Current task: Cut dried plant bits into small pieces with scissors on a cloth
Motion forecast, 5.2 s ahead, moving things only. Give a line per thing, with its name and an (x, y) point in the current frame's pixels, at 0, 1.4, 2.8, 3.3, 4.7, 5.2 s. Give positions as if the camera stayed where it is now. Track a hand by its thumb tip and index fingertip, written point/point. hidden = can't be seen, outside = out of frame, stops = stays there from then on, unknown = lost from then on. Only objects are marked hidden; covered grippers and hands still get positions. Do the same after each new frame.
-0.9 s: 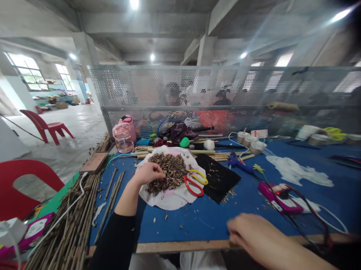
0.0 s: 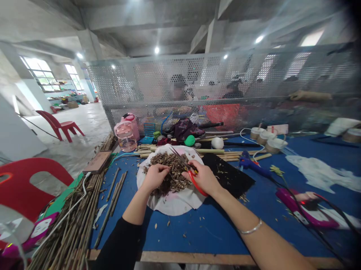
red and yellow handled scissors: (191, 173) (197, 173) (191, 182) (191, 182) (189, 184) (191, 181)
left hand: (168, 170)/(171, 169) (170, 171)/(172, 169) (174, 170)/(177, 173) (174, 174)/(179, 177) (178, 173)/(176, 181) (168, 175)/(167, 176)
right hand: (185, 173)/(187, 166) (189, 173)/(193, 165) (183, 185)/(184, 171) (183, 188)/(182, 174) (181, 188)/(181, 176) (183, 183)/(184, 174)

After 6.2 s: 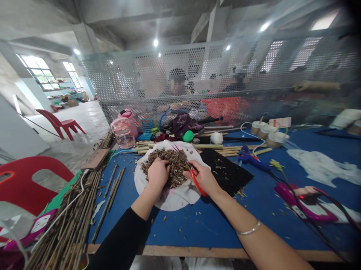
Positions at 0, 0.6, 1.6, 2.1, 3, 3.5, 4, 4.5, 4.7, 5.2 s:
red and yellow handled scissors: (191, 170) (192, 169) (226, 180) stops
pile of dried plant bits: (171, 166) (170, 168) (169, 168) (168, 168) (167, 168) (160, 165) (169, 167) (165, 165) (168, 167) (169, 169)
left hand: (169, 166)/(169, 165) (161, 163)/(162, 166) (157, 160)/(160, 156) (163, 163)/(167, 158) (162, 162)/(165, 158) (178, 171)/(179, 164) (162, 163)/(164, 162) (180, 168)/(181, 163) (173, 165)/(174, 160) (161, 163)/(161, 165)
right hand: (184, 172)/(185, 164) (185, 170)/(187, 163) (193, 170)/(190, 170) (177, 162)/(174, 162) (173, 166)/(172, 169) (227, 218)/(231, 221) (221, 186)/(224, 176) (225, 186)/(224, 174) stops

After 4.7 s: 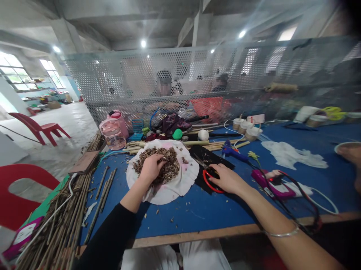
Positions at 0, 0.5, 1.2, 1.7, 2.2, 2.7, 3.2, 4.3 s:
red and yellow handled scissors: (210, 173) (210, 172) (191, 153) (192, 155) (184, 166) (178, 172) (175, 171) (173, 177)
left hand: (165, 161)/(165, 157) (153, 160)/(153, 162) (166, 160)/(168, 160) (166, 159)/(168, 158) (157, 156)/(159, 156) (158, 160)/(161, 161) (162, 166)/(166, 166) (164, 165)/(164, 167)
right hand: (211, 177)/(209, 167) (211, 175)/(209, 166) (189, 163)/(184, 149) (190, 163)/(186, 151) (175, 171)/(178, 161) (172, 177)/(174, 162) (168, 181)/(169, 165) (165, 182)/(168, 167)

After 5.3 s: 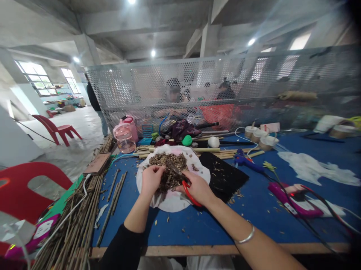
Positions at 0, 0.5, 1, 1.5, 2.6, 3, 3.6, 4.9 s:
red and yellow handled scissors: (185, 182) (189, 180) (187, 180) (185, 183) (184, 183) (184, 184) (195, 166) (187, 180)
left hand: (164, 166)/(164, 172) (161, 171)/(158, 162) (163, 166)/(166, 164) (174, 170)/(171, 175) (175, 170)/(171, 168) (170, 168)/(164, 169) (172, 157)/(175, 157) (174, 169)/(172, 166)
right hand: (178, 186)/(179, 175) (181, 180)/(183, 169) (180, 184)/(182, 171) (177, 188)/(179, 174) (176, 188)/(179, 173) (176, 186)/(179, 182) (192, 166)/(189, 168) (179, 187)/(181, 171)

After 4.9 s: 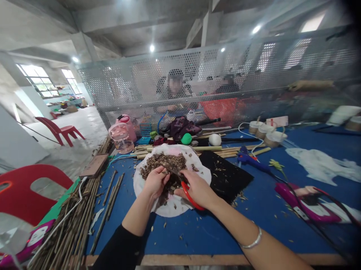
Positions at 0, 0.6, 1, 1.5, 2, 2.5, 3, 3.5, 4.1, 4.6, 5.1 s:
left hand: (171, 171)/(169, 168) (166, 166)/(163, 168) (167, 167)/(165, 169) (169, 171)/(167, 172) (168, 171)/(168, 169) (171, 168)/(169, 172) (171, 172)/(172, 174) (168, 172)/(170, 179) (171, 171)/(169, 176) (168, 173)/(167, 168) (166, 169)/(162, 165)
right hand: (176, 190)/(178, 173) (177, 187)/(180, 172) (176, 189)/(178, 173) (176, 189)/(178, 174) (176, 185)/(179, 179) (176, 190)/(178, 175) (175, 191)/(177, 175) (172, 190)/(176, 183) (174, 189)/(175, 182) (177, 182)/(180, 175) (178, 186)/(180, 175)

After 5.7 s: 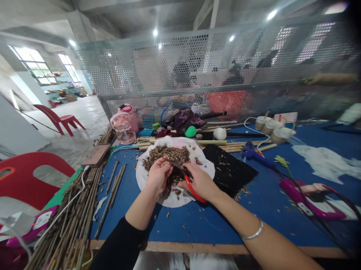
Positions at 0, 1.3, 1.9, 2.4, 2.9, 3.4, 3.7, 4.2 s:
red and yellow handled scissors: (187, 176) (188, 177) (195, 173) (196, 173) (190, 177) (204, 169) stops
pile of dried plant bits: (168, 161) (169, 161) (173, 166) (173, 165) (171, 164) (175, 165) (174, 166) (171, 167)
left hand: (174, 163)/(168, 159) (174, 162)/(164, 163) (171, 163)/(170, 160) (169, 156)/(170, 159) (176, 160)/(172, 166) (179, 165)/(175, 156) (174, 165)/(173, 156) (166, 158)/(167, 153)
right hand: (179, 182)/(181, 166) (179, 180)/(182, 174) (186, 174)/(188, 168) (187, 175)/(188, 168) (180, 180)/(184, 177) (200, 163)/(195, 173) (200, 161)/(195, 172) (197, 165)/(197, 176)

